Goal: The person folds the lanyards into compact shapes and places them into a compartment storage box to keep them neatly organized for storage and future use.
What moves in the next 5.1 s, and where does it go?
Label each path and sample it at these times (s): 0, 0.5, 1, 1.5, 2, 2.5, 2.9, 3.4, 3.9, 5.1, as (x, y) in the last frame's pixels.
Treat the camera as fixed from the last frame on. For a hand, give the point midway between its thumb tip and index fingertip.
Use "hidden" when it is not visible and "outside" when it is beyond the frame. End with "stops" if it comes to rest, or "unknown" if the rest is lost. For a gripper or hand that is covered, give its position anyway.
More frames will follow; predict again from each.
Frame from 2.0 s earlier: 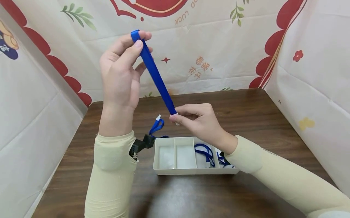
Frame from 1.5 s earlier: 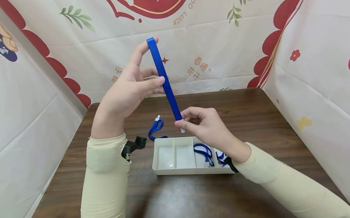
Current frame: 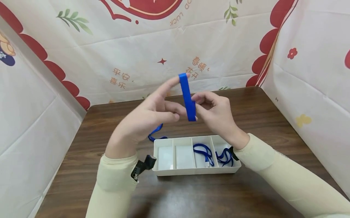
blue lanyard with white clip: (188, 100) (199, 109) (196, 111) (194, 112) (197, 110) (194, 102) (191, 111) (184, 116) (178, 117) (180, 124)
left hand: (188, 93) (199, 105) (199, 105) (203, 104) (196, 106) (193, 103) (199, 110) (191, 106) (186, 103) (184, 116)
right hand: (198, 102) (200, 97) (199, 100) (199, 102) (205, 98) (199, 104) (196, 119) (190, 132) (185, 131) (192, 142)

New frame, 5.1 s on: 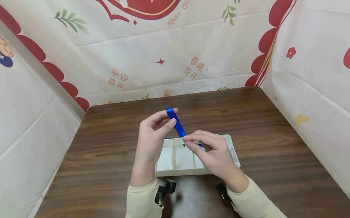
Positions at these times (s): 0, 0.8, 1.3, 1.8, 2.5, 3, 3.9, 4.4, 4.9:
blue lanyard with white clip: (178, 125) (181, 128) (186, 128) (189, 127) (188, 128) (190, 128) (180, 133) (179, 156) (181, 158)
left hand: (181, 116) (187, 123) (190, 128) (192, 129) (190, 131) (192, 127) (177, 137) (170, 154) (169, 154)
right hand: (190, 143) (191, 139) (193, 130) (195, 127) (193, 127) (195, 128) (184, 135) (186, 153) (190, 159)

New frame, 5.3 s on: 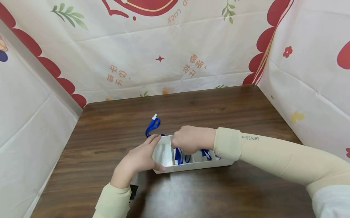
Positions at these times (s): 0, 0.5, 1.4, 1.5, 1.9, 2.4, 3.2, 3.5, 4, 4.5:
blue lanyard with white clip: (153, 127) (153, 127) (160, 125) (161, 125) (161, 121) (169, 106) (161, 104) (166, 101) (162, 97) (166, 97)
left hand: (169, 150) (155, 127) (162, 126) (161, 127) (163, 129) (159, 123) (160, 99) (165, 103) (164, 102) (169, 95)
right hand: (185, 149) (176, 128) (168, 125) (169, 126) (173, 117) (194, 90) (163, 101) (167, 108) (170, 98) (168, 85)

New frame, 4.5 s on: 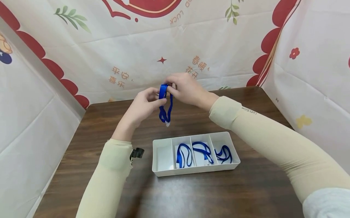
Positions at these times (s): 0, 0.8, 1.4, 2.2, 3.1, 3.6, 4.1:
blue lanyard with white clip: (165, 102) (163, 105) (165, 101) (158, 104) (167, 108) (169, 113) (173, 110)
left hand: (171, 98) (171, 91) (168, 89) (160, 78) (178, 88) (179, 86) (181, 88)
right hand: (170, 87) (169, 86) (170, 88) (170, 104) (174, 115) (174, 127) (180, 126)

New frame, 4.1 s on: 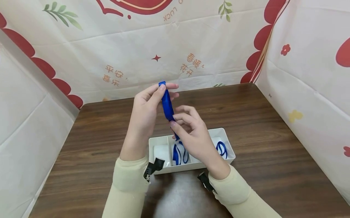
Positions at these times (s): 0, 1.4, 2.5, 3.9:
blue lanyard with white clip: (168, 108) (150, 118) (154, 124) (156, 129)
left hand: (176, 85) (134, 94) (142, 102) (148, 108)
right hand: (175, 123) (178, 142) (184, 147) (183, 153)

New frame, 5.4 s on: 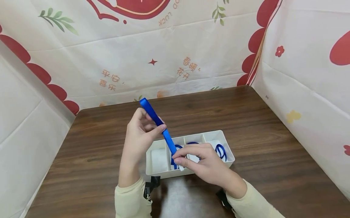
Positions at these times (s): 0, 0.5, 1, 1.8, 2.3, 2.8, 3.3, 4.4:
blue lanyard with white clip: (162, 128) (166, 130) (166, 131) (161, 131) (162, 132) (163, 133) (162, 133) (183, 134)
left hand: (164, 123) (172, 123) (170, 119) (160, 111) (161, 110) (170, 114) (167, 115) (190, 133)
right hand: (180, 160) (184, 158) (183, 156) (178, 163) (180, 165) (178, 169) (178, 171) (188, 122)

